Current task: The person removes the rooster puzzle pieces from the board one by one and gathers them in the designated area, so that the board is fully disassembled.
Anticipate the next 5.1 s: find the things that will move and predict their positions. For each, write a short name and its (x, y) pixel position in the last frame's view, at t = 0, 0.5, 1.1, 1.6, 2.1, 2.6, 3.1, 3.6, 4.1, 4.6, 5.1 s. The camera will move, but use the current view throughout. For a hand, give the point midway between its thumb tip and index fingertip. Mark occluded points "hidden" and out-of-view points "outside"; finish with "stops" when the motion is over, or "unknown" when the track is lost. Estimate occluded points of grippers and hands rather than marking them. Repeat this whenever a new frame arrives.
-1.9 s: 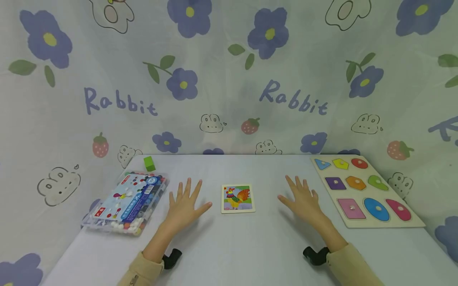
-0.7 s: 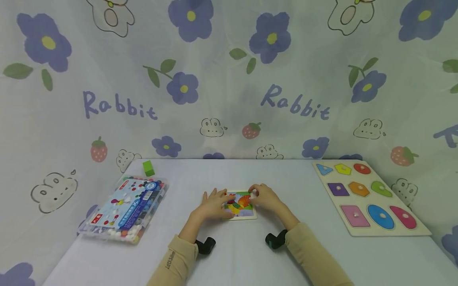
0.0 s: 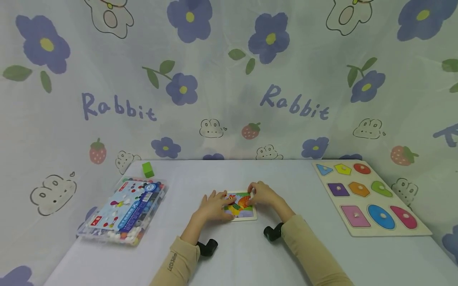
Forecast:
green and orange corner puzzle piece: (247, 195) (247, 194) (254, 190) (266, 190) (280, 190) (291, 188) (300, 189) (305, 188) (308, 191) stops
right hand: (243, 201) (243, 199) (252, 191) (265, 191) (279, 190) (291, 189) (301, 188) (307, 190) (310, 192) (311, 194) (301, 183)

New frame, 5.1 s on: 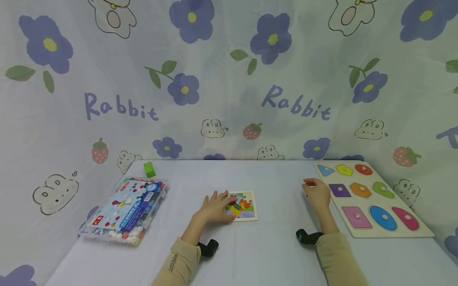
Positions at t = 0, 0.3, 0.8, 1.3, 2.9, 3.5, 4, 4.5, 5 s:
pale blue and green edge puzzle piece: (240, 196) (240, 196) (240, 196) (240, 196) (240, 197) (240, 196) (241, 192) (253, 189) (265, 189)
right hand: (302, 184) (293, 183) (280, 185) (266, 186) (239, 199) (239, 200) (242, 191) (254, 188) (266, 189)

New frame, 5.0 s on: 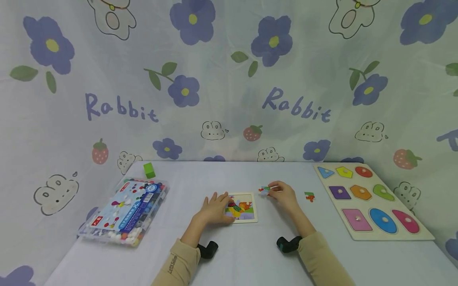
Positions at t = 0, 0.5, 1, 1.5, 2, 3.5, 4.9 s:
pale blue and green edge puzzle piece: (265, 191) (272, 192) (279, 190) (286, 189) (294, 194) stops
right hand: (266, 191) (273, 191) (282, 190) (289, 188) (298, 193) (263, 187) (230, 202)

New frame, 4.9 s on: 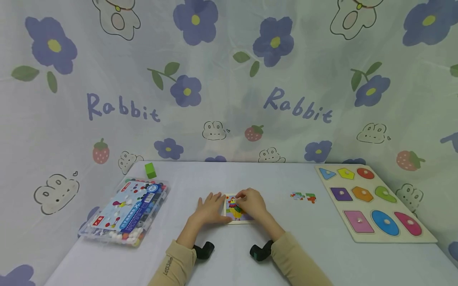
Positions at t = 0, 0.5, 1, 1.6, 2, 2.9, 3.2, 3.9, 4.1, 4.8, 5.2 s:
rooster head corner puzzle piece: (232, 199) (232, 198) (233, 195) (245, 194) (253, 194) (269, 190) (275, 188) (284, 194) (285, 195) hidden hidden
right hand: (231, 203) (228, 204) (230, 196) (243, 194) (252, 193) (269, 190) (276, 187) (285, 193) (286, 194) (275, 191) (263, 195)

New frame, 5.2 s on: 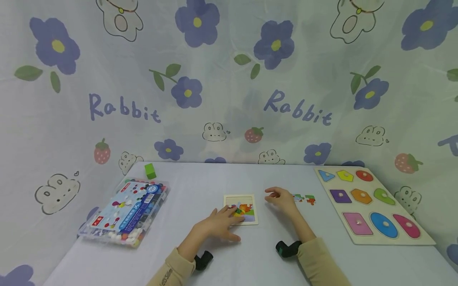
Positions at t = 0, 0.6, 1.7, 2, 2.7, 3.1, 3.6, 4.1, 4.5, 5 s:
orange rooster tail puzzle piece: (248, 208) (248, 209) (249, 201) (255, 199) (285, 200) (295, 202) (304, 206) (310, 207) stops
right hand: (263, 196) (247, 210) (251, 202) (257, 199) (288, 200) (299, 202) (310, 207) (315, 208) stops

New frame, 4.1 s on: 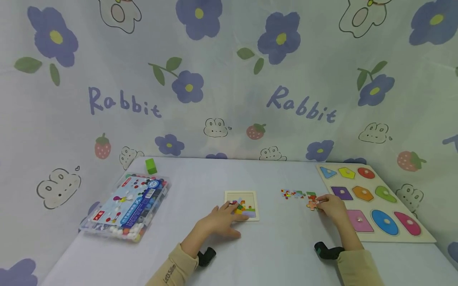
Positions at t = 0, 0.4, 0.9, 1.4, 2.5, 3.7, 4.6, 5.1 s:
green and yellow rooster body puzzle piece: (240, 206) (240, 206) (240, 206) (240, 206) (241, 205) (239, 203) (262, 201) (278, 198)
right hand: (317, 206) (318, 205) (317, 205) (292, 192) (240, 201) (237, 200) (259, 195) (276, 193)

